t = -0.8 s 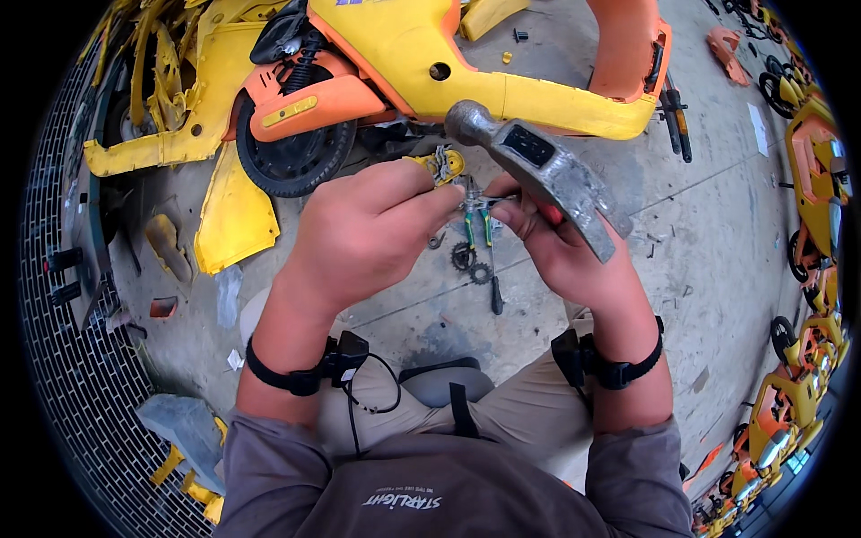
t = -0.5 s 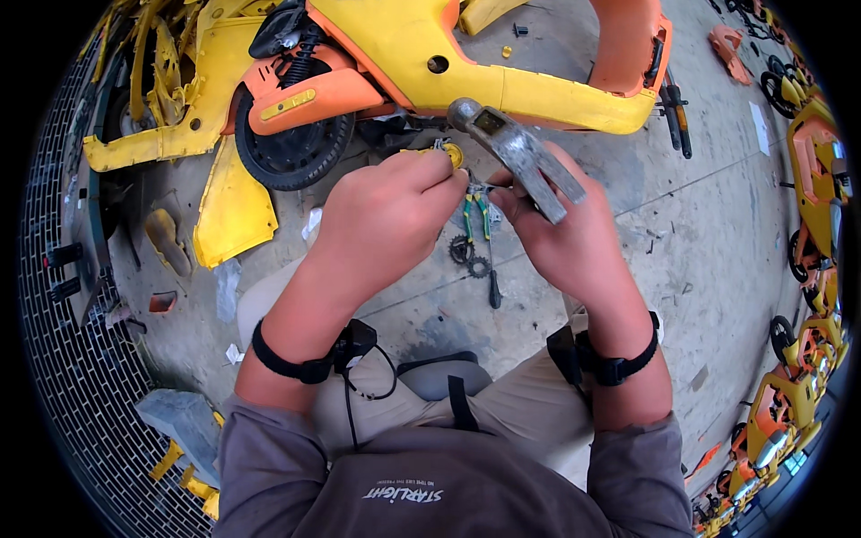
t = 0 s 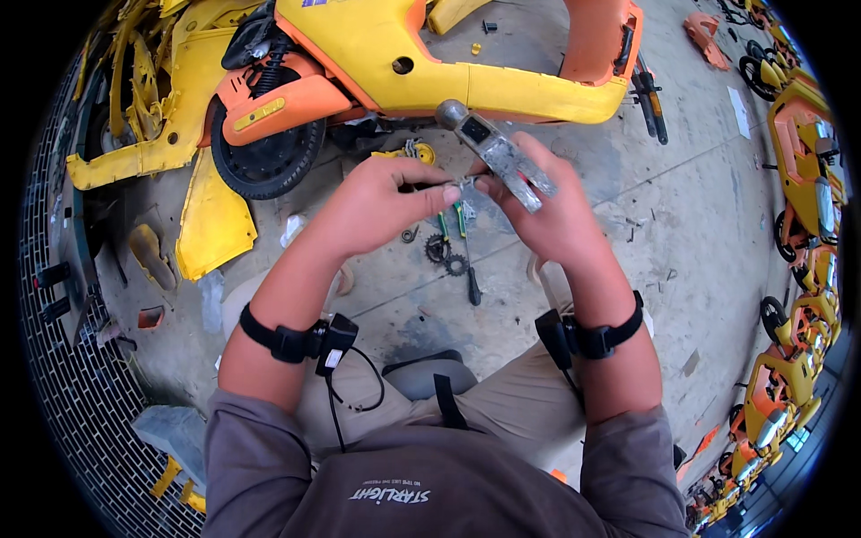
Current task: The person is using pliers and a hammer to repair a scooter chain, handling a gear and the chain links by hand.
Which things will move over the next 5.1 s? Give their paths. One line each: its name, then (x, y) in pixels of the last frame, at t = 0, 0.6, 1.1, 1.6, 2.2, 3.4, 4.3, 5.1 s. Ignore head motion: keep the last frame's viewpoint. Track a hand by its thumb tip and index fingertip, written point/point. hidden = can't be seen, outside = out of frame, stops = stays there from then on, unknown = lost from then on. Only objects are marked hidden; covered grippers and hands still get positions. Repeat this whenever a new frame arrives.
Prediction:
claw hammer with red and black handle: (498, 157) (466, 162) (478, 205) (465, 189) (460, 183) (458, 183) (503, 141) (503, 189)
short piece of metal chain links: (461, 182) hidden hidden hidden hidden hidden (456, 133) (426, 214)
left hand: (454, 199)/(445, 188) (450, 174)/(445, 171) (445, 186)/(442, 177) (438, 184)/(435, 180) (439, 179)/(436, 178) (438, 179)/(436, 177) (456, 139)/(455, 136) (416, 231)/(422, 208)
right hand: (489, 179)/(491, 163) (475, 168)/(469, 159) (469, 208)/(476, 211) (458, 188)/(466, 198) (453, 182)/(462, 191) (452, 186)/(461, 190) (489, 141)/(493, 134) (450, 218)/(465, 186)

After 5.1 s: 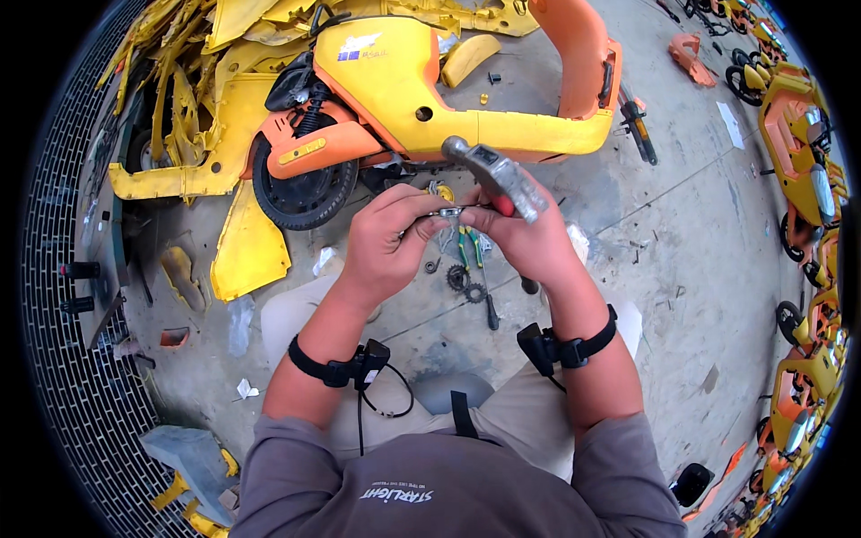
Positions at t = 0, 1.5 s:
claw hammer with red and black handle: (502, 192) (512, 170)
short piece of metal chain links: (449, 211) (464, 193)
left hand: (442, 223)/(446, 205) (444, 207)/(452, 185)
right hand: (466, 215)/(476, 192) (477, 199)/(486, 175)

